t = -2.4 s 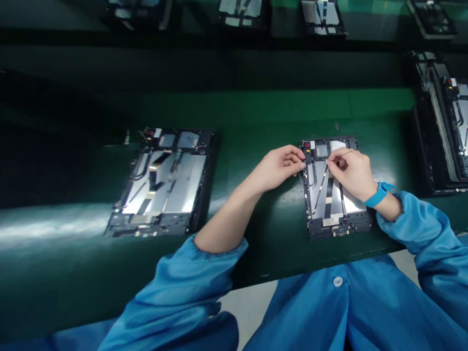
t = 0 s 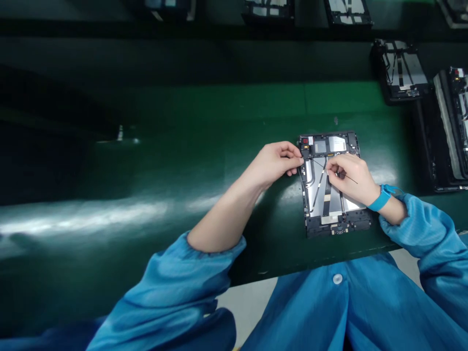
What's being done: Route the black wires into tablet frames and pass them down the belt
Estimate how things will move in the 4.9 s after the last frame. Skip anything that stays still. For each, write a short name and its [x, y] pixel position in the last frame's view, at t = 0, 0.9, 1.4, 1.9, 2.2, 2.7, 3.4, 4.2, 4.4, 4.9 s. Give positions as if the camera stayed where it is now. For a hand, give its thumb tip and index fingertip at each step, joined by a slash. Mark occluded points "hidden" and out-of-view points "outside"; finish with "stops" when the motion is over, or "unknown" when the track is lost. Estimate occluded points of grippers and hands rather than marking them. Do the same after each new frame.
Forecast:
left hand: [304, 164]/[299, 159] [303, 154]/[301, 161] [318, 165]/[314, 165] [326, 163]/[326, 159] [340, 153]/[342, 156] [345, 153]/[345, 158] [344, 151]/[345, 156] [347, 146]/[346, 150] stops
right hand: [332, 171]/[326, 174] [334, 172]/[329, 174] [347, 149]/[339, 149] [354, 157]/[358, 155] [357, 154]/[360, 152] [358, 153]/[366, 153] [360, 154]/[371, 152] [352, 152]/[358, 142] stops

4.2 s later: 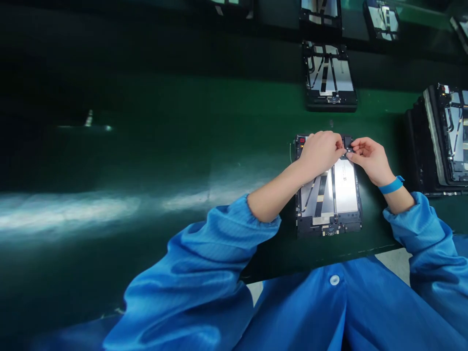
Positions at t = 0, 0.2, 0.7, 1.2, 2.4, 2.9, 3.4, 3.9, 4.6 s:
left hand: [341, 150]/[340, 153] [342, 149]/[340, 153] [342, 149]/[342, 151] [315, 135]/[319, 124] [303, 204]/[295, 174] [300, 193]/[292, 175] [298, 188]/[291, 175] [298, 180]/[291, 167] [301, 162]/[289, 150]
right hand: [346, 156]/[352, 147] [347, 156]/[352, 147] [348, 156]/[354, 146] [353, 148]/[360, 141] [305, 178]/[301, 186] [303, 174]/[301, 182] [304, 169]/[298, 176] [303, 161]/[296, 166] [308, 154]/[303, 151]

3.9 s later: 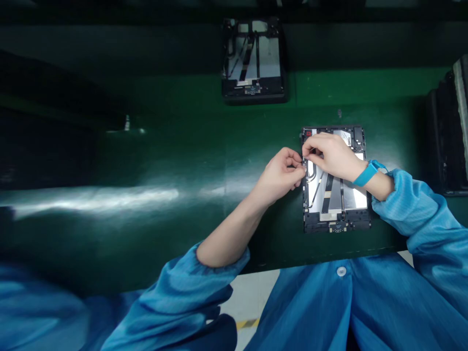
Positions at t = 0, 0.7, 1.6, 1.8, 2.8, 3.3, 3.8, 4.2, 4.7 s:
open black tablet frame with silver panel: [336, 179] [336, 179] [297, 179] [233, 181] hidden hidden hidden [133, 187] [133, 187]
open black tablet frame with silver panel: [254, 60] [254, 60] [254, 60] [254, 60] hidden hidden [333, 181] [343, 208] [344, 220]
left hand: [305, 174]/[298, 161] [308, 155]/[296, 143] [274, 165]/[271, 141] [204, 166]/[199, 145] unknown
right hand: [310, 154]/[304, 160] [316, 147]/[310, 144] unknown

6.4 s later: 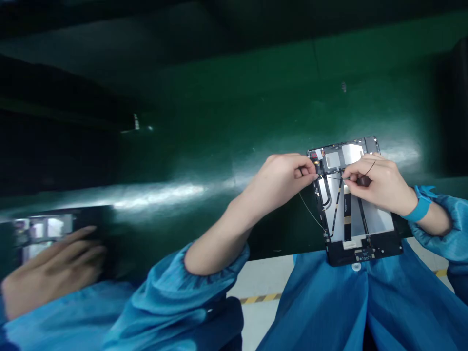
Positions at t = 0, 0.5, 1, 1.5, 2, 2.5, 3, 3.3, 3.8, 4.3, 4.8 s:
left hand: [314, 174]/[313, 179] [313, 166]/[309, 176] [334, 191]/[337, 187] [362, 163]/[362, 168] [365, 163]/[363, 168] [369, 159]/[370, 164] [363, 156]/[365, 162] [364, 156]/[367, 161] [369, 150]/[372, 155] [312, 199]/[318, 193] [308, 217]/[305, 187]
right hand: [351, 176]/[342, 180] [358, 159]/[359, 159] [369, 168]/[366, 170] [375, 166]/[380, 161] [376, 166]/[384, 161] [371, 161]/[382, 150] [371, 164]/[377, 151] [373, 164]/[379, 152] [374, 160]/[382, 147] [382, 142]/[391, 133] [337, 215]/[338, 227]

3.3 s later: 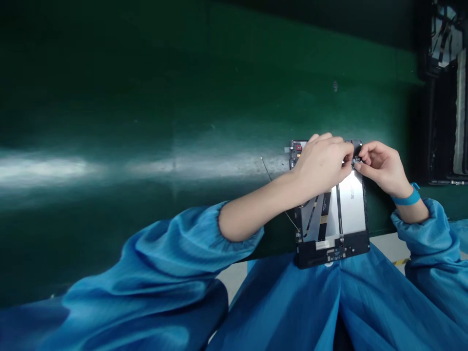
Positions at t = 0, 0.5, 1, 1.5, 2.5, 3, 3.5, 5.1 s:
open black tablet frame with silver panel: [330, 203] [330, 203] [330, 203] [329, 197] [330, 197] [330, 197] [330, 197] [196, 162]
left hand: [344, 160]/[346, 165] [350, 155]/[351, 161] [285, 197]/[293, 191] [282, 216]/[285, 182] [300, 205]/[287, 191] [297, 199]/[285, 187] [295, 194]/[280, 182] [176, 125]/[172, 109]
right hand: [353, 169]/[359, 159] [354, 165]/[362, 155] [364, 149]/[373, 143] [313, 215]/[313, 227] [298, 183]/[294, 195] [295, 168]/[286, 175] [298, 162]/[289, 167] [358, 85]/[359, 89]

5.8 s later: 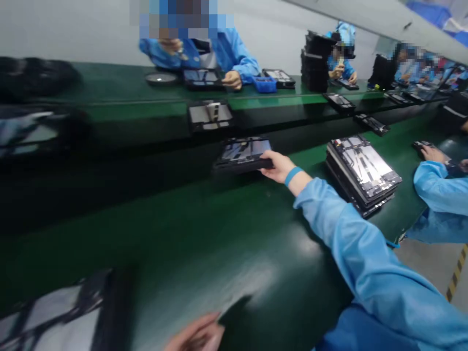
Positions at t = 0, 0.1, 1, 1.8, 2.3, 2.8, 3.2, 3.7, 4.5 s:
open black tablet frame with silver panel: [244, 155] [248, 178] [299, 271] [300, 269] [300, 269] [300, 269] [301, 269] [298, 270] [297, 271]
right hand: [240, 144]/[268, 159] [254, 172]/[275, 182] [258, 228]/[268, 229] [290, 250]/[287, 256] [289, 251]/[285, 259] [292, 250]/[286, 256] [298, 226]/[291, 227] [307, 232]/[305, 230] [310, 226]/[312, 222]

